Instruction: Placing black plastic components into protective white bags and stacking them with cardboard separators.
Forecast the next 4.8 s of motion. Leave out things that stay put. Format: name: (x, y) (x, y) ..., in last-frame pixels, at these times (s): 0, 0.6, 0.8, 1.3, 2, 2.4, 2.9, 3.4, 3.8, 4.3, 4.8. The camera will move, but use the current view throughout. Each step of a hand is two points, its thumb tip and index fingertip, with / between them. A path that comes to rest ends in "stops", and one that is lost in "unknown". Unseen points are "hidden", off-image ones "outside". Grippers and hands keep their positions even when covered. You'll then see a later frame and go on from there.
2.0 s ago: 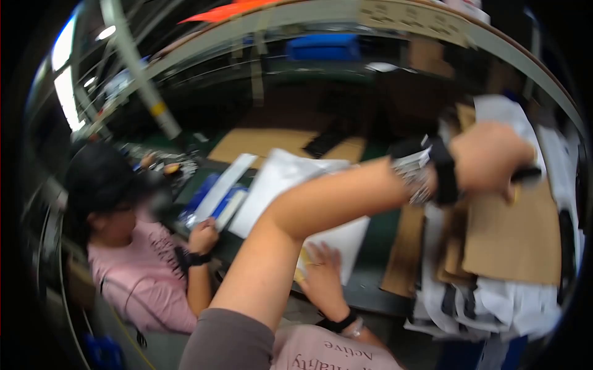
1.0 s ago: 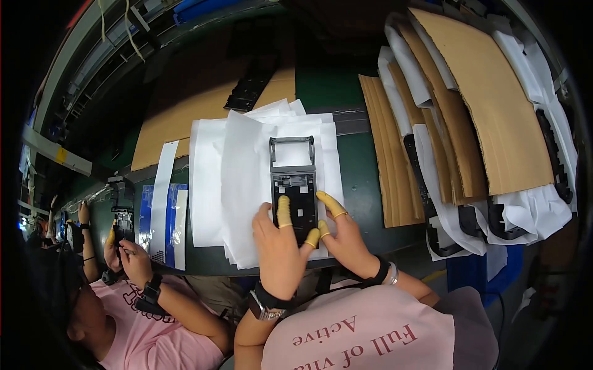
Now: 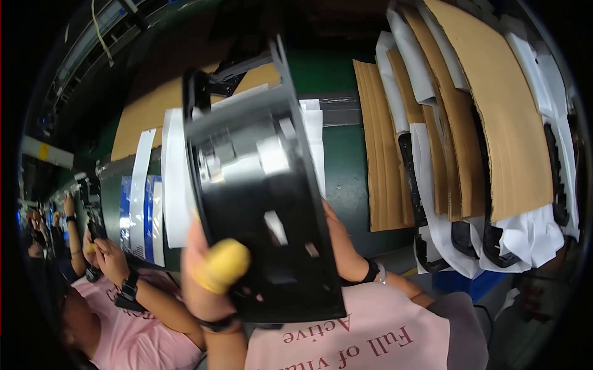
black plastic housing: (259, 190) (249, 133) (242, 97) (197, 78) (197, 78) (197, 78) (197, 78) (197, 78) (197, 78) hidden hidden
black plastic housing: hidden hidden hidden hidden hidden (531, 104) (466, 146) (298, 186) (292, 175) (214, 189) (202, 201)
white protective bag: hidden hidden hidden hidden (568, 108) (544, 75) (505, 137) (249, 189) (248, 184) (255, 181) (255, 181)
left hand: (219, 238)/(219, 196) (248, 185)/(239, 130) (215, 160)/(220, 120) (185, 58)/(175, 76) (530, 91)/(545, 77) (532, 109)/(534, 99) (427, 219)/(454, 198) (308, 283)/(287, 260) (300, 231)/(272, 193) (170, 269)/(235, 206) (162, 231)/(211, 190)
right hand: (302, 229)/(297, 209) (311, 225)/(306, 203) (310, 225)/(305, 204) (305, 229)/(303, 210) (293, 230)/(298, 204) (283, 235)/(282, 204) (295, 229)/(293, 206) (308, 228)/(304, 205) (312, 230)/(311, 196) (302, 231)/(301, 202) (303, 230)/(297, 205)

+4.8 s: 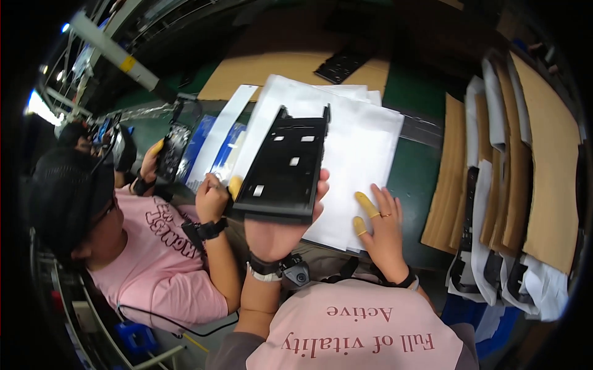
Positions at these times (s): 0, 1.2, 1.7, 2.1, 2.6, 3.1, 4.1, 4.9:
black plastic housing: (285, 165) (298, 53) (291, 56) stops
black plastic housing: hidden hidden hidden hidden hidden hidden (533, 189) (344, 164)
white protective bag: hidden hidden hidden hidden hidden hidden (539, 162) (297, 166)
left hand: (243, 176)/(304, 156) (319, 57)/(309, 42) (325, 164)/(328, 136) (390, 121)/(417, 87) unknown
right hand: (357, 223)/(359, 200) (361, 220)/(364, 198) (356, 218)/(361, 195) (343, 223)/(345, 196) (336, 224)/(339, 197) (342, 221)/(342, 197) (339, 223)/(338, 201) (354, 223)/(355, 204)

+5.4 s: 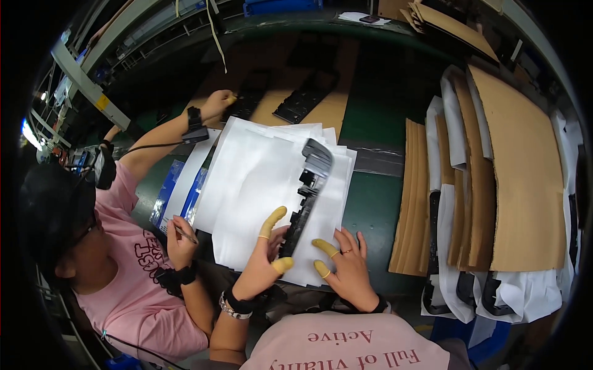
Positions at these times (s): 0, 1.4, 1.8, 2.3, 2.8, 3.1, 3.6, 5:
black plastic housing: (305, 199) (316, 109) (312, 95) (301, 90) stops
left hand: (297, 262)/(277, 209) (316, 163)/(308, 112) (328, 124)/(322, 103) (323, 135)/(323, 101) (286, 278)/(290, 235) (287, 273)/(282, 235) (288, 266)/(275, 229) (260, 238)/(251, 218)
right hand: (317, 265)/(319, 244) (320, 257)/(321, 238) (318, 258)/(316, 238) (320, 257)/(319, 239) (324, 255)/(323, 235) (350, 333)/(338, 308) unknown

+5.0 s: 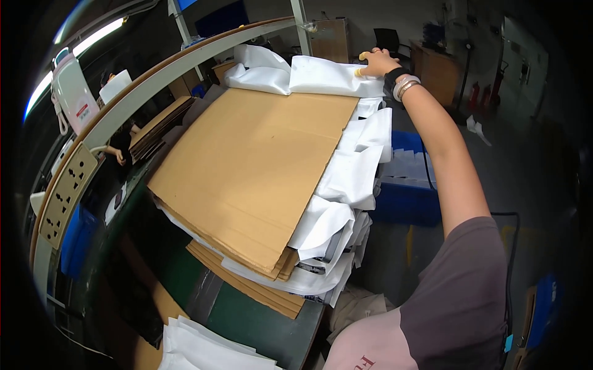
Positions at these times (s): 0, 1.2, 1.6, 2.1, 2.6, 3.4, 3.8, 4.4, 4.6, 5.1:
white protective bag: (334, 77) (334, 79) (337, 79) (336, 75) (338, 61) (341, 66) (289, 72) outside outside outside
right hand: (353, 76)/(358, 59) (363, 78)/(364, 76) (367, 77)/(374, 73) (368, 70)/(365, 65) (366, 60)/(365, 63) (371, 61)/(367, 58) (351, 49)/(339, 41) (230, 348)/(223, 349) (225, 349)/(213, 350) (217, 352)/(203, 363)

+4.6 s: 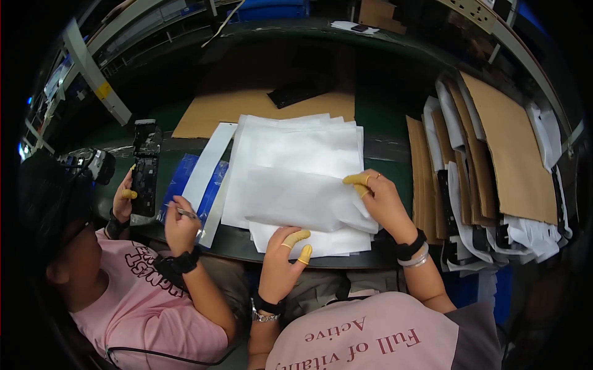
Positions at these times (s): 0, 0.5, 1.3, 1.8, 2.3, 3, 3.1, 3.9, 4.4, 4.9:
black plastic housing: hidden hidden (307, 196) (316, 215) (311, 199) (306, 192) (309, 191) (339, 170) (355, 169) (320, 106)
white protective bag: (306, 199) (308, 213) (336, 213) (314, 180) (352, 173) (338, 178) (313, 188) stops
left hand: (310, 251)/(306, 234) (310, 253)/(304, 248) (313, 236)/(279, 210) (328, 242)/(312, 211) (329, 244)/(301, 212) (266, 252)/(326, 195) (268, 260)/(332, 195) (294, 180)/(334, 151) (344, 191)/(337, 162) (290, 112)/(302, 112)
right hand: (361, 193)/(353, 181) (364, 187)/(340, 175) (316, 160)/(298, 158) (361, 218)/(351, 181) (384, 211)/(387, 188) (360, 229)/(352, 205) (356, 235)/(341, 217) (342, 246)/(337, 224) (340, 250)/(339, 233) (338, 247)/(333, 227)

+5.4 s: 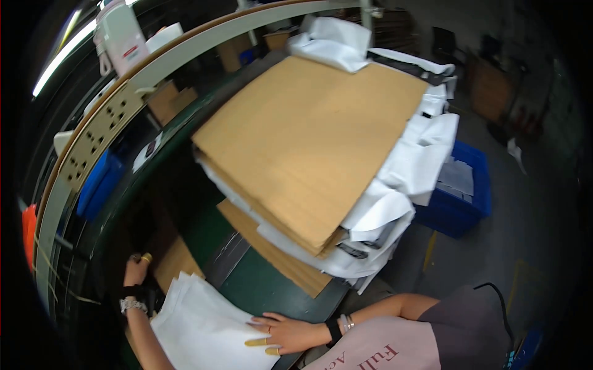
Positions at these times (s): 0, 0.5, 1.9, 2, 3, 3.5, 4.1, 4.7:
black plastic housing: (144, 254) hidden (142, 312) stops
black plastic housing: hidden hidden (208, 337) (211, 336) (199, 361) (180, 344) (180, 342) (190, 337)
white protective bag: (331, 44) (331, 44) (202, 363) (202, 361) (166, 337) stops
left hand: (158, 249)/(150, 247) (335, 87)/(328, 63) (272, 346)/(233, 342) (261, 343)/(222, 342) outside/(224, 350) outside/(164, 329) outside/(164, 337) (177, 362)/(184, 332)
right hand: (274, 343)/(250, 333) (265, 339)/(248, 329) (280, 341)/(261, 331) stops

